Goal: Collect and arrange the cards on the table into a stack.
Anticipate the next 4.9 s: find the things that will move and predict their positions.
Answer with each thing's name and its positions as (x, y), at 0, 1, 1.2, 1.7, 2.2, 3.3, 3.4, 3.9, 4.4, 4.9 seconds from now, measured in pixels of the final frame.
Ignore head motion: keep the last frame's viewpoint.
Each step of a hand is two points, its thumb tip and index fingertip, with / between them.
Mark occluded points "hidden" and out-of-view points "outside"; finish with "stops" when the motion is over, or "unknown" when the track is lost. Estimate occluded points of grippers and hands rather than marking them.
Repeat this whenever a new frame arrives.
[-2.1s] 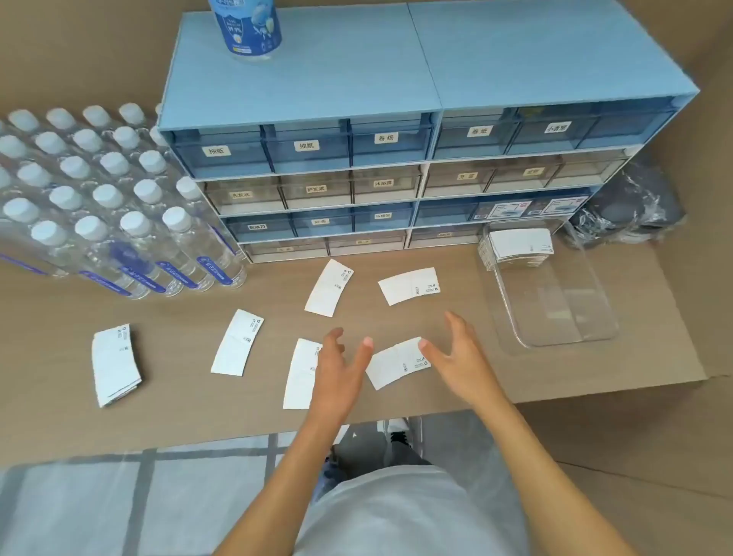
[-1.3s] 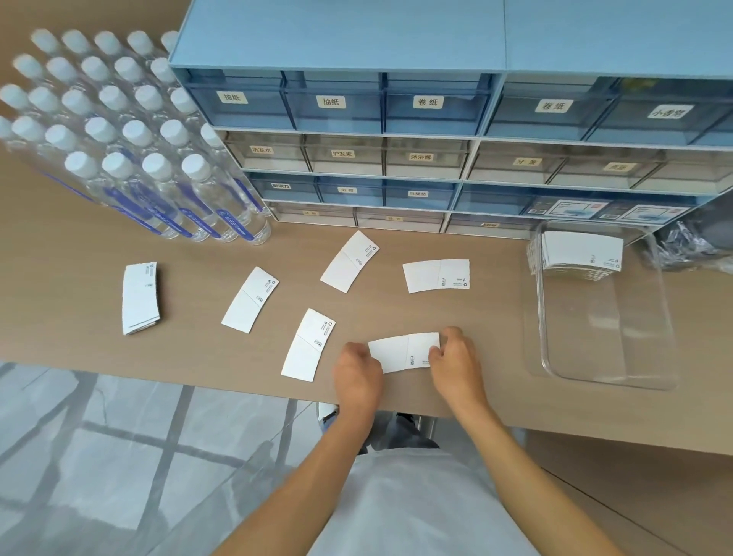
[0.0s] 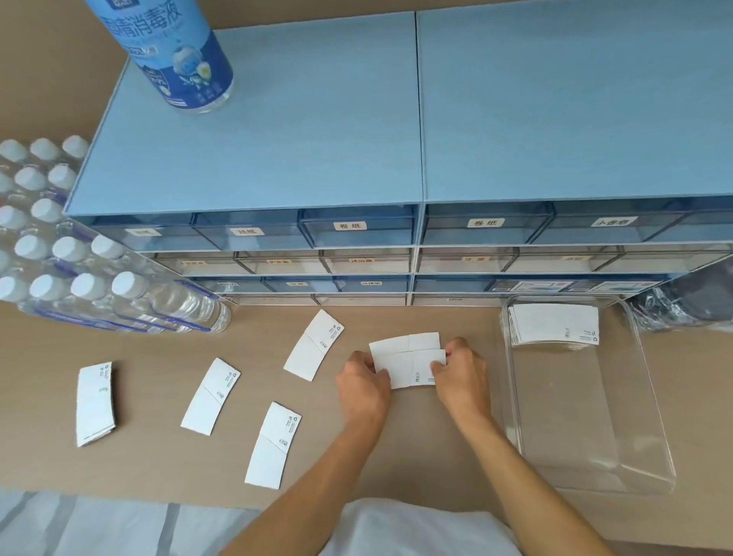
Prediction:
white card: (410, 369) (330, 405) (286, 424) (248, 462) (254, 456) (307, 357) (308, 354) (315, 349) (289, 378) (201, 418)
white card: (404, 343) (325, 372) (279, 396) (243, 436) (249, 429) (304, 338) (305, 335) (310, 332) (288, 350) (205, 386)
white card: (273, 445) (273, 445) (273, 445) (273, 445) (273, 445) (326, 381) (327, 376) (331, 371) (304, 400) (222, 439)
left hand: (379, 373)/(377, 365) (303, 417)/(300, 418) (267, 445)/(265, 449) (243, 491)/(225, 517) (240, 482)/(242, 489) (301, 384)/(285, 395) (303, 378)/(286, 389) (309, 370)/(300, 377) (276, 398)/(266, 400) (191, 439)/(182, 455)
right hand: (440, 363)/(448, 356) (354, 384)/(355, 384) (310, 398)/(307, 395) (265, 421)/(274, 409) (270, 420)/(277, 412) (334, 334)/(335, 343) (336, 330)/(336, 341) (341, 324)/(340, 325) (316, 359)/(312, 357) (228, 388)/(229, 385)

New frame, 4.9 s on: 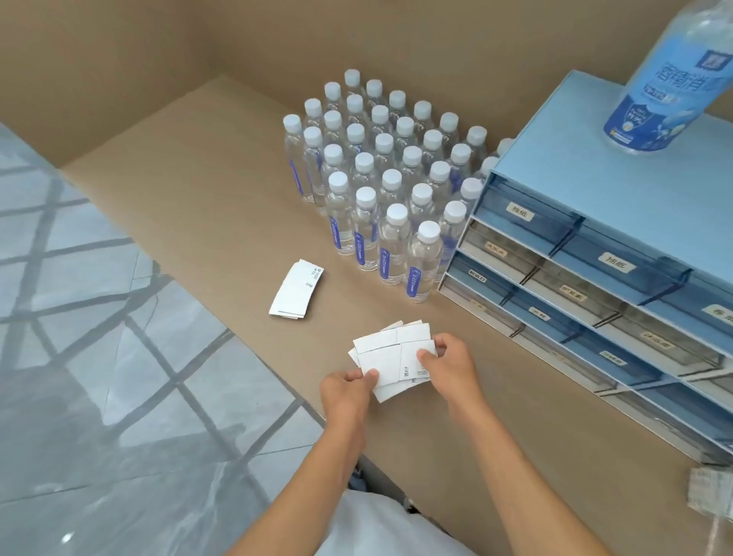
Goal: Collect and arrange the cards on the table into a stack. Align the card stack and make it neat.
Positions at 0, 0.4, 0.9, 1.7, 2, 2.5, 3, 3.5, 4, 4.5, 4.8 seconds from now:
white card: (397, 362) (374, 339) (369, 332) (436, 361) (502, 409) (536, 450) (531, 452) (528, 459) (528, 464) (531, 460) (528, 457)
white card: (392, 337) (368, 317) (363, 312) (442, 335) (513, 384) (555, 429) hidden hidden hidden hidden hidden
white card: (397, 390) (371, 363) (369, 350) hidden hidden hidden hidden hidden hidden hidden hidden
left hand: (374, 371)/(368, 380) (354, 350)/(342, 355) (351, 343)/(344, 346) (413, 364)/(405, 357) (473, 405)/(470, 398) (509, 432)/(512, 423) (495, 434)/(506, 428) (499, 442)/(513, 427) (519, 442)/(523, 442) (520, 430)/(530, 443) (513, 428)/(522, 442)
right hand: (423, 354)/(422, 352) (397, 329)/(397, 329) (390, 323)/(390, 320) (461, 368)/(462, 360) (524, 428)/(526, 420) (553, 483)/(565, 462) (543, 478)/(560, 467) (546, 490)/(565, 460) (552, 465)/(548, 454) (562, 463)/(552, 450) (563, 463)/(541, 455)

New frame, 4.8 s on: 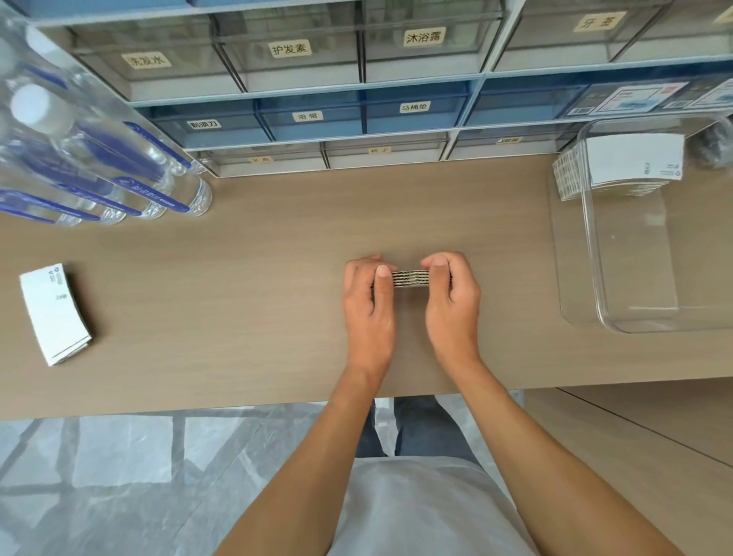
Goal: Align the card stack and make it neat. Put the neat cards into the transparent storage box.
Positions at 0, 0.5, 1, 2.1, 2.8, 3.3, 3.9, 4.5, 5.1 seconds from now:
white card: (410, 281) (405, 284) (414, 283) outside outside (10, 338) (29, 331) (7, 326) (33, 214)
stack of white cards: (55, 313) (55, 313) (55, 313) (55, 313) (55, 313) (55, 313) (55, 313) (64, 321) (111, 254)
left hand: (378, 267)/(397, 272) (400, 285)/(396, 277) (382, 285)/(389, 271) (219, 19)/(207, 3) outside (16, 368)/(18, 391) (25, 358)/(53, 369) (3, 350)/(22, 346) (33, 246)/(44, 238)
right hand: (442, 260)/(421, 268) (440, 262)/(423, 274) (426, 289)/(430, 272) outside outside (15, 312)/(7, 296) (26, 312)/(28, 290) (7, 309)/(32, 291) (36, 199)/(53, 189)

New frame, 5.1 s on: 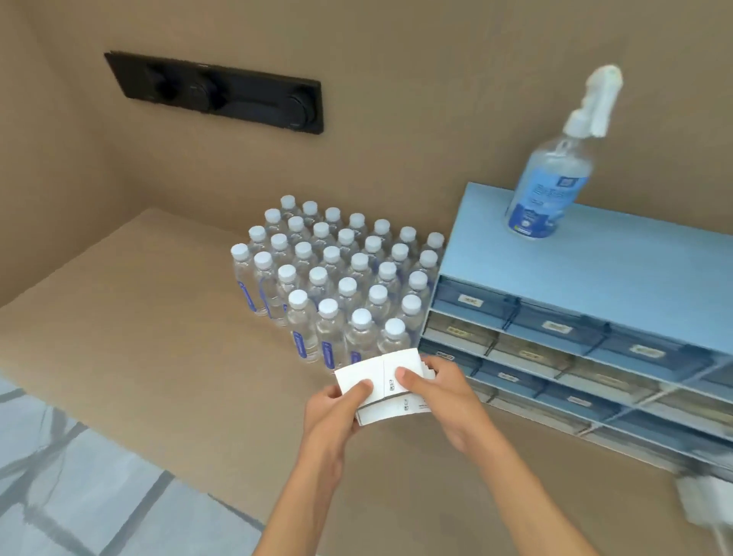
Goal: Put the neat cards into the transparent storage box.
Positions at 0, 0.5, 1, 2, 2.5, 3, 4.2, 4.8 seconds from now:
white card: (380, 375) (582, 447) (545, 512) (551, 512) (542, 510) (540, 507) (545, 507) (562, 490)
stack of white cards: (393, 409) (593, 486) (552, 499) (555, 497) (545, 498) (544, 496) (549, 495) (568, 467)
left hand: (368, 389)/(370, 386) (572, 456)/(560, 438) (523, 525)/(523, 487) (553, 519)/(533, 476) (517, 478)/(532, 481) (513, 473)/(529, 483) (542, 512)/(535, 488) (569, 503)/(531, 450)
right hand: (395, 372)/(397, 368) (606, 455)/(616, 441) (561, 537)/(578, 506) (580, 508)/(569, 490) (571, 498)/(554, 492) (574, 498)/(552, 498) (543, 518)/(553, 495) (576, 505)/(582, 486)

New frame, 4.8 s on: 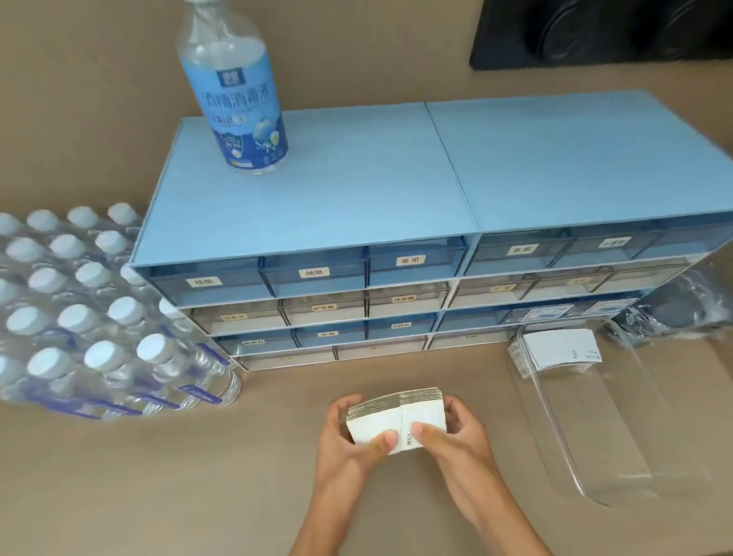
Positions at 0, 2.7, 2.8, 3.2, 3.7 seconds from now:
white card: (396, 424) hidden hidden hidden (570, 385)

